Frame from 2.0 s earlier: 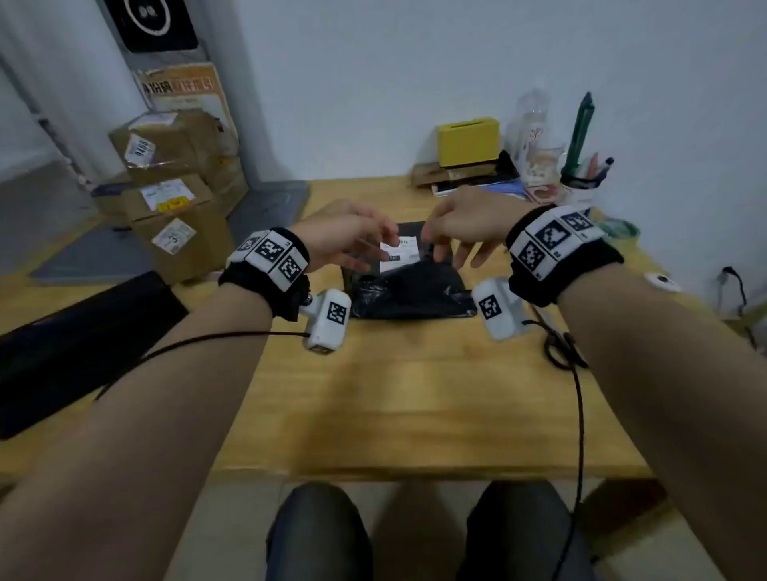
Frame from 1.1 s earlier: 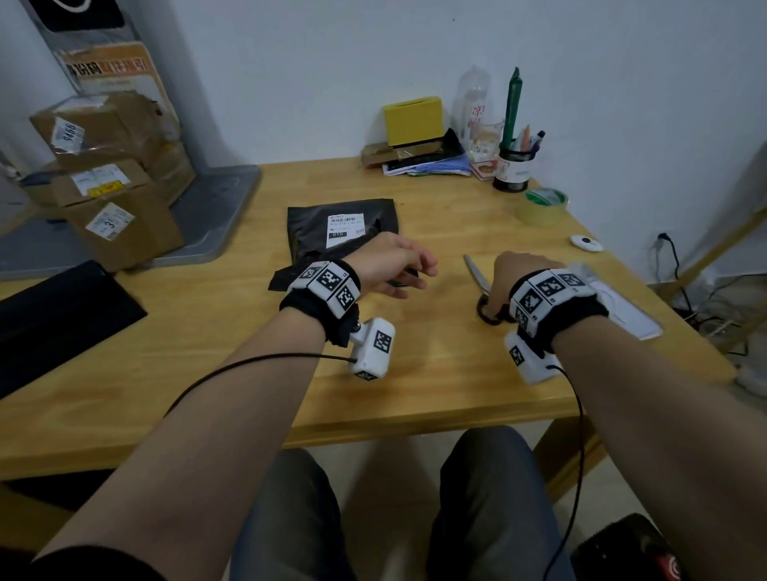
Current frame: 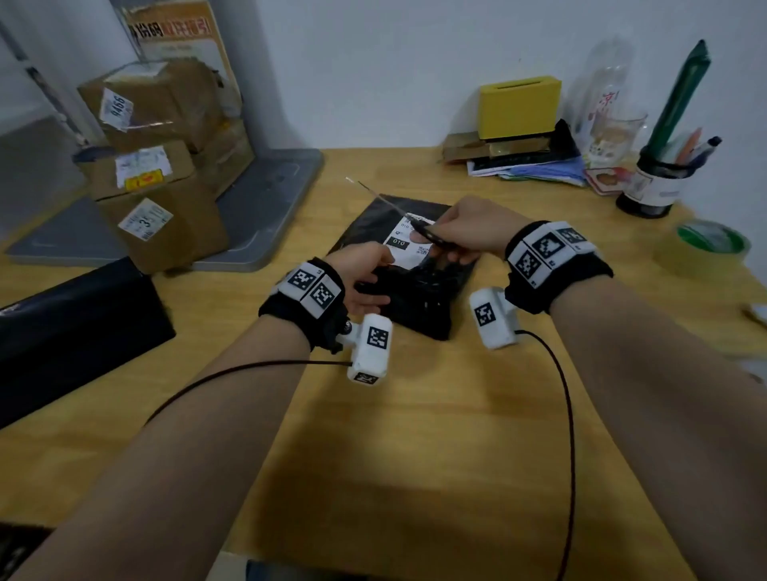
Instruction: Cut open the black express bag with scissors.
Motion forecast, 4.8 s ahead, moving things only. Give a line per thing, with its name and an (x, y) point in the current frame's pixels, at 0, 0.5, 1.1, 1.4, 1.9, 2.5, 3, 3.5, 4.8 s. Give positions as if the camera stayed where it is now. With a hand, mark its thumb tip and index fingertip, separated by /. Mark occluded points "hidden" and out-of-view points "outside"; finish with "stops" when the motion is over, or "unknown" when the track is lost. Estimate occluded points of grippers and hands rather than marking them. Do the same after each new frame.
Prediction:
black express bag with white label: (405, 259) (424, 218) (422, 214) (417, 219) (414, 221) (411, 219) (408, 220) (405, 226) (407, 227)
black-handled scissors: (409, 218) (421, 200) (410, 211) (405, 259) (400, 283) (383, 268) (377, 267) (377, 275) (385, 269)
left hand: (394, 261)/(388, 265) (364, 216)/(369, 220) (363, 258)/(349, 250) (359, 261)/(343, 250) (360, 259)/(363, 252) (367, 264)/(367, 256) (366, 260)/(366, 258) (365, 264)/(365, 261) (367, 270)/(363, 259)
right hand: (406, 232)/(426, 252) (409, 207)/(417, 225) (400, 207)/(408, 242) (399, 251)/(410, 303) (395, 275)/(406, 325) (371, 263)/(380, 302) (360, 256)/(375, 299) (361, 264)/(371, 308) (377, 257)/(389, 303)

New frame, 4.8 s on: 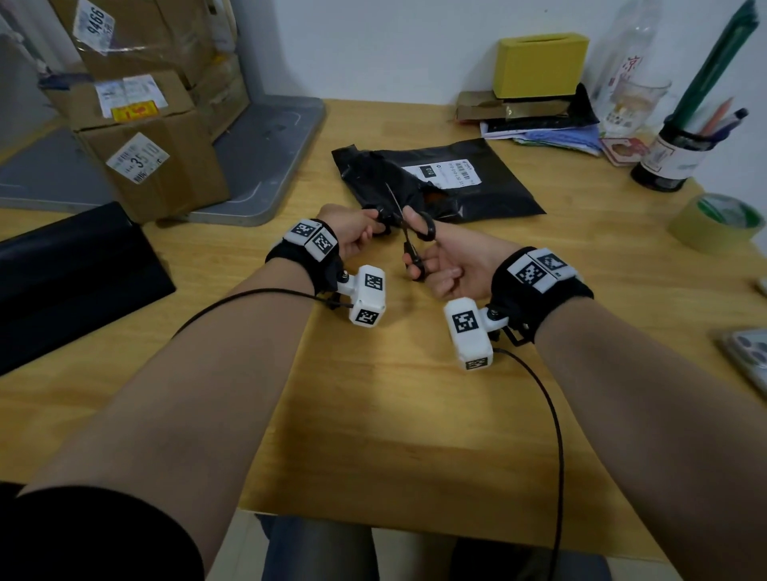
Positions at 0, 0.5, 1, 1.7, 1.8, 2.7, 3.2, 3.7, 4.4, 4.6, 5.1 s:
black express bag with white label: (436, 181) (431, 183) (429, 183) (427, 182) (426, 182) (424, 187) (425, 190) (429, 211) (432, 204) stops
black-handled scissors: (405, 228) (398, 227) (396, 216) (391, 213) (392, 213) (392, 215) (401, 223) (422, 243) (442, 235) stops
left hand: (382, 229)/(378, 216) (383, 236)/(379, 223) (383, 242)/(378, 227) (382, 245)/(378, 228) (382, 245)/(378, 228) (372, 264)/(364, 247) (371, 266)/(365, 249) (340, 275)/(336, 274) (380, 240)/(381, 236) (358, 243)/(360, 226) (369, 210)/(358, 211)
right hand: (401, 213)/(409, 263) (389, 209)/(401, 253) (386, 199)/(397, 245) (381, 196)/(396, 232) (382, 196)/(396, 234) (384, 201)/(390, 232) (391, 213)/(406, 257) (414, 233)/(442, 279) (430, 229)/(459, 275) stops

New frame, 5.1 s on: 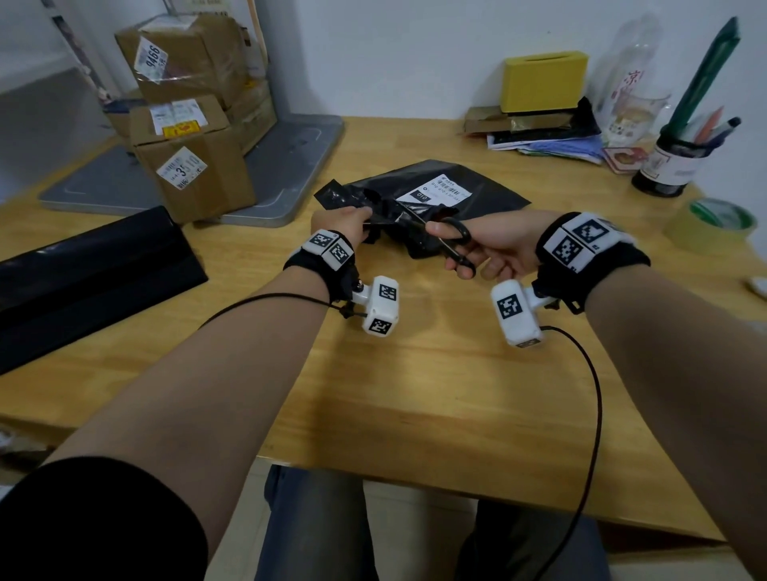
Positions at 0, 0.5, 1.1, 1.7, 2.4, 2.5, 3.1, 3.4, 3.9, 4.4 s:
black express bag with white label: (429, 201) (426, 197) (423, 197) (425, 203) (421, 196) (419, 193) (411, 193) (406, 191) (398, 191) (395, 194)
black-handled scissors: (434, 234) (413, 232) (407, 232) (424, 240) (405, 232) (404, 229) (398, 226) (391, 222) (385, 223) (385, 226)
left hand: (376, 212)/(366, 213) (376, 238)/(365, 222) (366, 240)/(361, 220) (376, 244)/(378, 228) (374, 239)/(373, 225) (374, 239)/(373, 225) (367, 234)/(364, 224) (370, 237)/(370, 225) stops
right hand: (422, 227)/(450, 269) (407, 224)/(440, 266) (393, 222)/(424, 265) (415, 230)/(447, 272) (395, 218)/(424, 260) (392, 222)/(424, 259) (387, 225)/(421, 250) (380, 212)/(410, 257) (371, 212)/(402, 255) (374, 219)/(404, 249)

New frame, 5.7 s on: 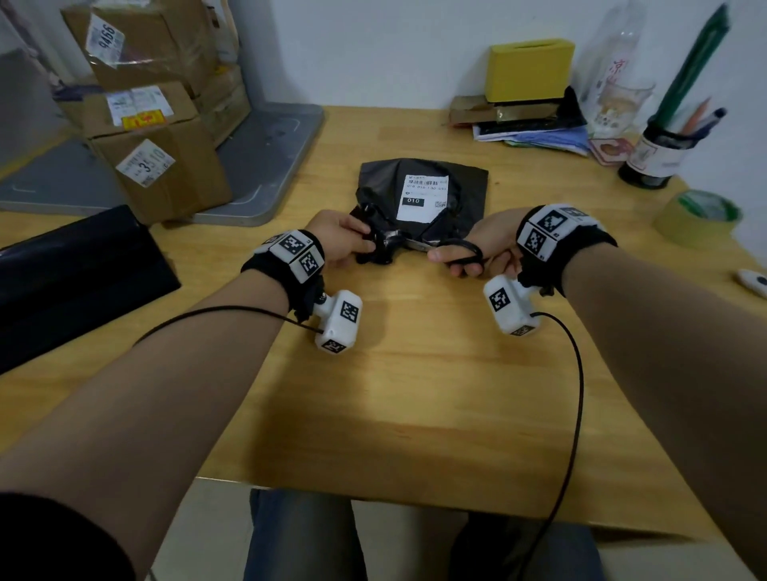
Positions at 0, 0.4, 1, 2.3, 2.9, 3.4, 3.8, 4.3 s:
black express bag with white label: (422, 206) (452, 205) (442, 202) (423, 193) (427, 198) (418, 196) (407, 189) (412, 195)
black-handled scissors: (429, 247) (430, 239) (410, 238) (393, 225) (394, 227) (386, 224) (380, 219) (384, 226)
left hand: (375, 246)/(371, 234) (385, 210)/(385, 206) (378, 226)/(366, 222) (372, 238)/(372, 217) (373, 238)/(371, 217) (365, 242)/(369, 220) stops
right hand: (426, 258)/(464, 281) (415, 241)/(453, 270) (393, 229)/(423, 286) (376, 211)/(406, 263) (375, 203)/(401, 254) (366, 212)/(398, 249) (357, 210)/(396, 256) (363, 219)/(399, 245)

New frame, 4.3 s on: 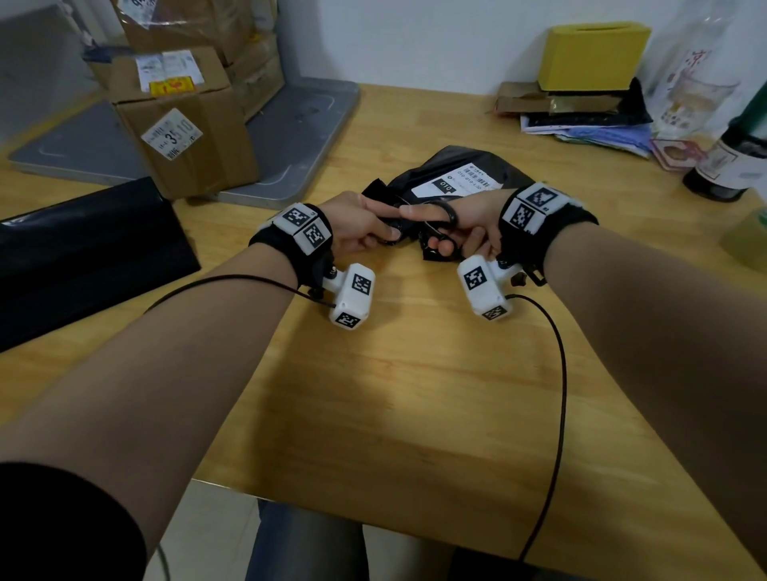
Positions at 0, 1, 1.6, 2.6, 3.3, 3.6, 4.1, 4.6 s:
black express bag with white label: (454, 189) (448, 189) (436, 195) (499, 198) (486, 196) (485, 198) (482, 197) (465, 194)
black-handled scissors: (422, 222) (422, 225) (419, 225) (464, 226) (447, 224) (445, 224) stops
left hand: (393, 240)/(406, 218) (391, 244)/(405, 225) (355, 251)/(372, 231) (433, 217)/(422, 206) (420, 224)/(415, 214) (423, 225)/(420, 218) (422, 234)/(419, 224) (381, 206)/(377, 199)
right hand: (399, 212)/(436, 245) (394, 221)/(434, 250) (401, 230)/(441, 248) (452, 206)/(476, 273) (436, 197)/(460, 264) (431, 202)/(457, 262) (426, 205)/(454, 252) (429, 217)/(461, 266)

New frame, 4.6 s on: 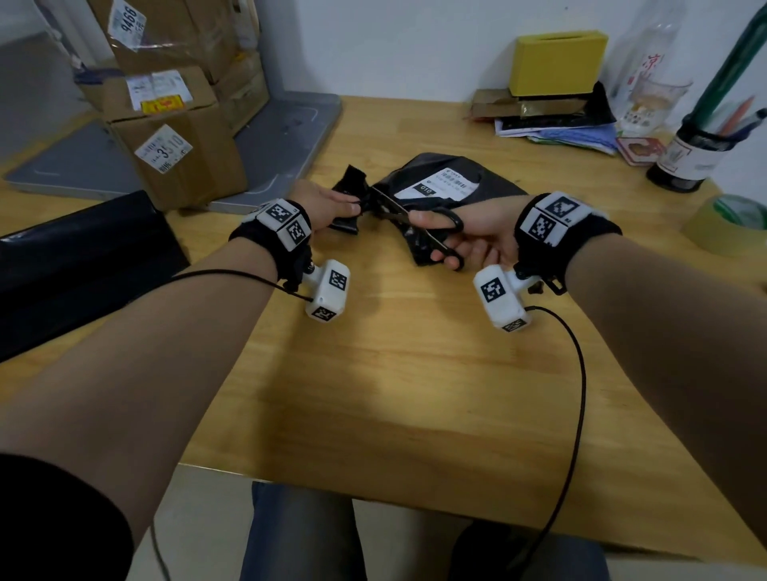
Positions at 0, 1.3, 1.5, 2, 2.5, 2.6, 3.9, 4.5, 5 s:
black express bag with white label: (441, 194) (420, 185) (425, 184) (434, 189) (436, 191) (437, 189) (422, 191) (414, 188) (414, 183)
black-handled scissors: (417, 223) (383, 211) (390, 211) (420, 230) (430, 223) (428, 222) (392, 224) (384, 217) (379, 210)
left hand: (363, 209)/(359, 202) (356, 222)/(356, 216) (358, 224)/(356, 217) (348, 219)/(325, 214) (356, 211)/(341, 181) (358, 216)/(353, 207) (377, 241)/(367, 228) (376, 243)/(368, 230) (375, 249)/(369, 238)
right hand: (407, 216)/(439, 260) (365, 190)/(390, 230) (375, 195)/(403, 228) (405, 225)/(443, 267) (413, 214)/(450, 262) (411, 213)/(449, 259) (375, 213)/(411, 251) (372, 213)/(408, 242) (362, 201)/(397, 239)

